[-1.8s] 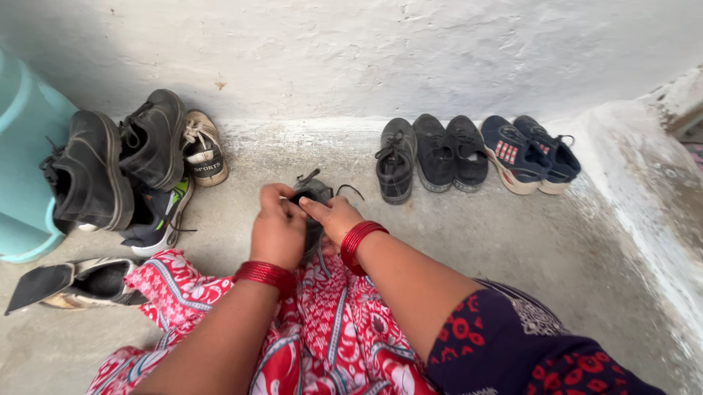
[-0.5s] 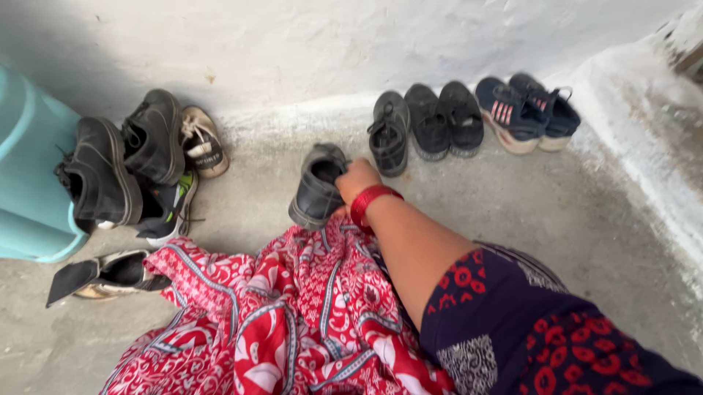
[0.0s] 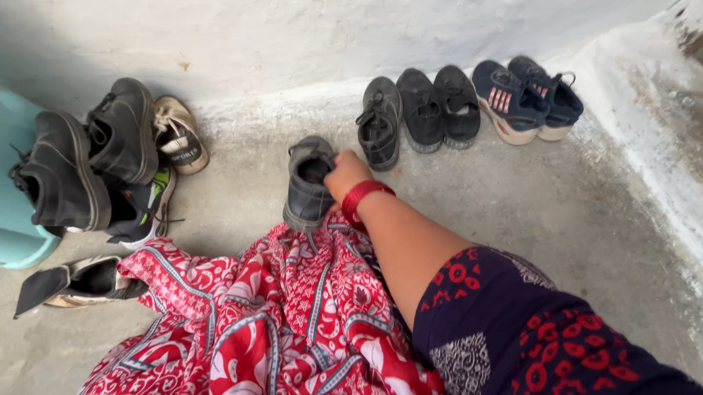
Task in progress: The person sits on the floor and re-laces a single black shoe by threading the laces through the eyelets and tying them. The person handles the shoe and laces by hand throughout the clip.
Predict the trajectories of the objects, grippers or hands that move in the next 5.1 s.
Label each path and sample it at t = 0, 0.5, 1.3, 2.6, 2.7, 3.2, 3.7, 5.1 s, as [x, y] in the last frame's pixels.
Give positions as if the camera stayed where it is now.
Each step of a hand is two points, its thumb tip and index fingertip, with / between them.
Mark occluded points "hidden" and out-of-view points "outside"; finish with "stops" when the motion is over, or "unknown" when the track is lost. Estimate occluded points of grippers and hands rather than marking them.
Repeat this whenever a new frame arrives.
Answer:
black leather shoe: [309, 183] [281, 178] [264, 166] [280, 194] [279, 200] [282, 195] [287, 193] [268, 190]
black shoelace: [308, 149] [278, 156] [265, 155] [286, 174] [285, 180] [276, 172] [274, 169] [257, 198]
right hand: [330, 178]/[336, 160] [308, 177]/[309, 151] [292, 180]/[294, 145] [303, 177]/[297, 158] [302, 179]/[299, 166] [304, 173]/[308, 162] [307, 171]/[311, 161] [287, 170]/[279, 168]

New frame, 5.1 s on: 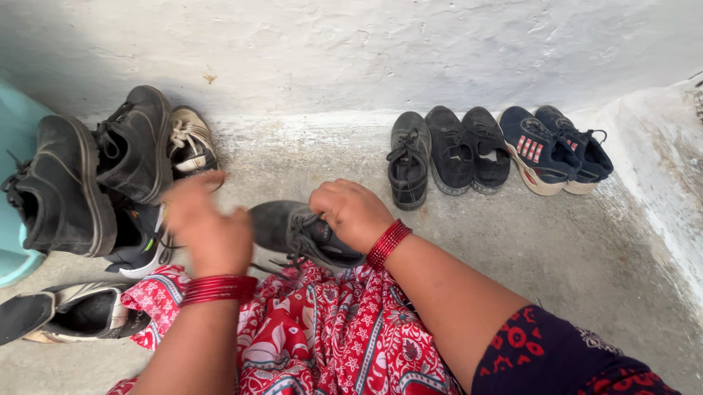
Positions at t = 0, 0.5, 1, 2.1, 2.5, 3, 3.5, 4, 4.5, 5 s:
black leather shoe: [305, 233] [305, 240] [291, 226] [291, 230] [299, 233] [299, 231] [302, 231] [305, 234] [297, 222] [295, 217]
black shoelace: [294, 241] [297, 222] [290, 226] [286, 220] [292, 226] [267, 222] [298, 216] [290, 231] [299, 226] [297, 218]
left hand: [239, 211]/[218, 178] [294, 222]/[284, 217] [268, 211]/[261, 212] [244, 194]/[246, 200] [270, 218]/[264, 219] [208, 203]/[204, 205] [291, 226]/[296, 208] [263, 211]/[276, 199] [288, 228]/[297, 215] [278, 213]/[283, 215]
right hand: [327, 213]/[320, 211] [306, 211]/[301, 212] [310, 224]/[296, 209] [316, 220]/[309, 210] [315, 224]/[310, 213] [317, 220]/[313, 211] [317, 218]/[313, 209] [321, 215]/[316, 213] [317, 219]/[309, 211] [318, 215]/[309, 208]

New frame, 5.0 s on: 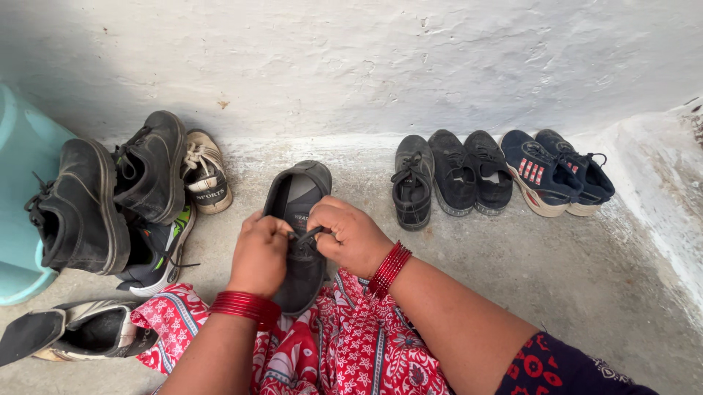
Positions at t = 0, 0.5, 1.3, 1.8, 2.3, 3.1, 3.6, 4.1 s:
black leather shoe: [299, 239] [301, 239] [307, 238] [304, 235] [308, 234] [303, 234] [306, 235] [311, 253]
black shoelace: [301, 240] [304, 240] [292, 223] [293, 225] [291, 216] [266, 227] [306, 238] [310, 251]
left hand: [282, 234]/[288, 236] [287, 237]/[283, 236] [258, 215]/[258, 215] [261, 211]/[266, 216] [280, 229]/[282, 204] [216, 217]/[216, 213] [300, 247]/[302, 229] [299, 250]/[302, 242]
right hand: [322, 237]/[313, 230] [322, 239]/[314, 233] [325, 225]/[321, 216] [327, 228]/[324, 219] [325, 231]/[324, 221] [324, 232]/[322, 224] [319, 237]/[319, 228] [314, 258]/[317, 241]

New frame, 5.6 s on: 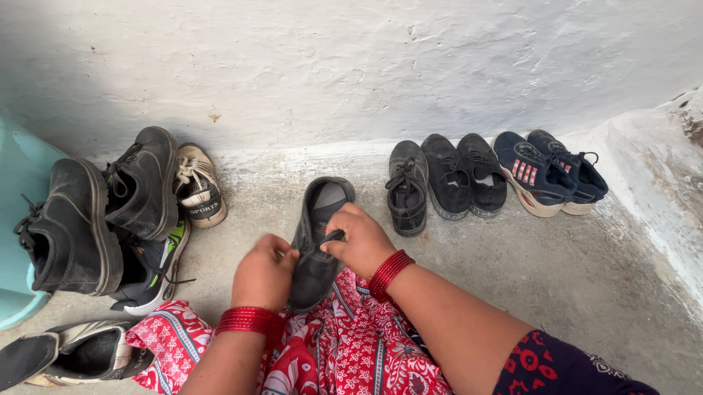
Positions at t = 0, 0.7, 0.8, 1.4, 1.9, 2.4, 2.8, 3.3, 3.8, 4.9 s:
black leather shoe: [315, 244] [314, 271] [314, 271] [311, 273] [309, 278] [307, 273] [309, 266] [290, 266] [295, 264] [287, 264]
black shoelace: [313, 250] [317, 262] [326, 244] [282, 256] [331, 225] [316, 270] [311, 267] [312, 266] [324, 231] [334, 265]
left hand: [295, 256]/[288, 251] [299, 261]/[294, 268] [297, 263]/[292, 268] [213, 221]/[196, 208] [298, 259]/[293, 264] [283, 265]/[289, 254] [288, 259]/[284, 244] [269, 256]/[269, 244] [272, 255]/[275, 246] [266, 256]/[270, 248]
right hand: [325, 249]/[331, 237] [320, 247]/[324, 243] [337, 224]/[337, 222] [326, 238]/[320, 230] [315, 271]/[313, 268] [320, 257]/[321, 260] [312, 244]/[320, 245] [325, 267]/[331, 269] [359, 194]/[359, 200] [377, 218]/[374, 214]

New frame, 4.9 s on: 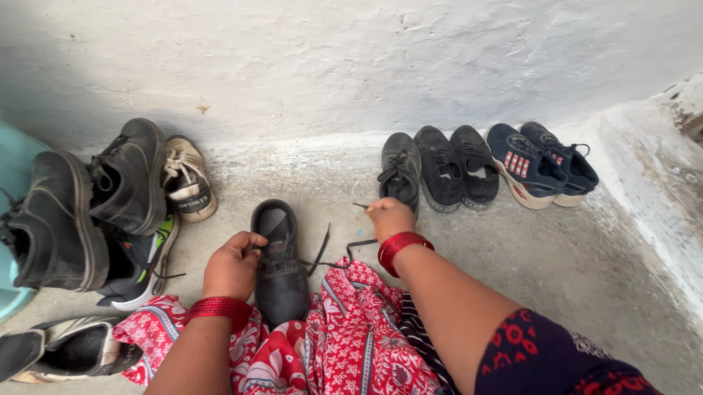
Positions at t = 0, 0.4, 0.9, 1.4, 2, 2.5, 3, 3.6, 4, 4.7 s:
black leather shoe: [279, 261] [288, 264] [285, 267] [290, 269] [289, 310] [286, 290] [298, 267] [282, 270] [303, 267] [297, 261]
black shoelace: [327, 261] [293, 262] [276, 255] [255, 280] [287, 320] [222, 305] [214, 290] [243, 253] [245, 274] [258, 249]
left hand: [257, 253]/[262, 246] [280, 261]/[278, 253] [260, 244]/[266, 241] [206, 219]/[214, 225] [252, 296]/[245, 300] [182, 300]/[142, 277] [283, 274]/[277, 258] [196, 253]/[201, 252] [167, 263]/[166, 237] [220, 257]/[229, 252]
right hand: [370, 214]/[367, 210] [312, 266]/[310, 260] [300, 281]/[297, 265] [323, 276]/[322, 274] [292, 302]/[293, 298] [314, 263]/[314, 263] [306, 262]/[295, 241] [303, 259]/[294, 257] [318, 259]/[310, 258] [316, 250]/[310, 247]

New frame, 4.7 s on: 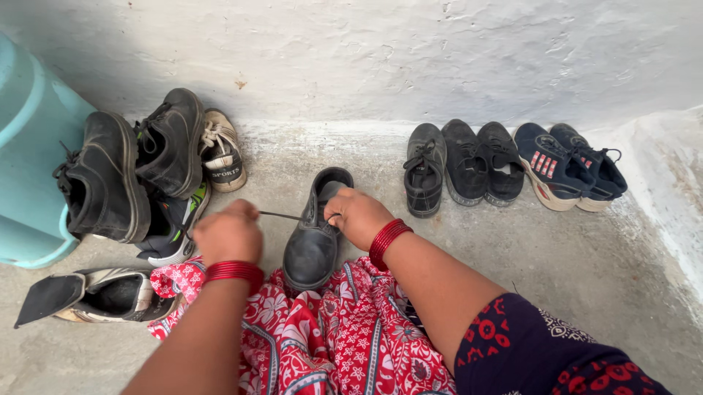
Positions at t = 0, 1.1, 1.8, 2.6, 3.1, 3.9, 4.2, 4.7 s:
black leather shoe: [316, 229] [315, 234] [316, 242] [326, 224] [346, 223] stops
black shoelace: [279, 215] [219, 240] [219, 240] [255, 202] [292, 222] [300, 201] [325, 243] [312, 239]
left hand: [244, 218]/[252, 214] [291, 228]/[290, 229] [291, 234]/[290, 231] [243, 207]/[248, 203] [295, 222]/[298, 216] [121, 233]/[121, 222] [166, 214]/[162, 194] [273, 206]/[273, 190]
right hand: [335, 220]/[330, 217] [333, 251]/[321, 232] [334, 258]/[326, 237] [341, 227]/[339, 218] [316, 227]/[311, 201] [477, 175]/[472, 173] [422, 186]/[429, 168] [319, 244]/[314, 237]

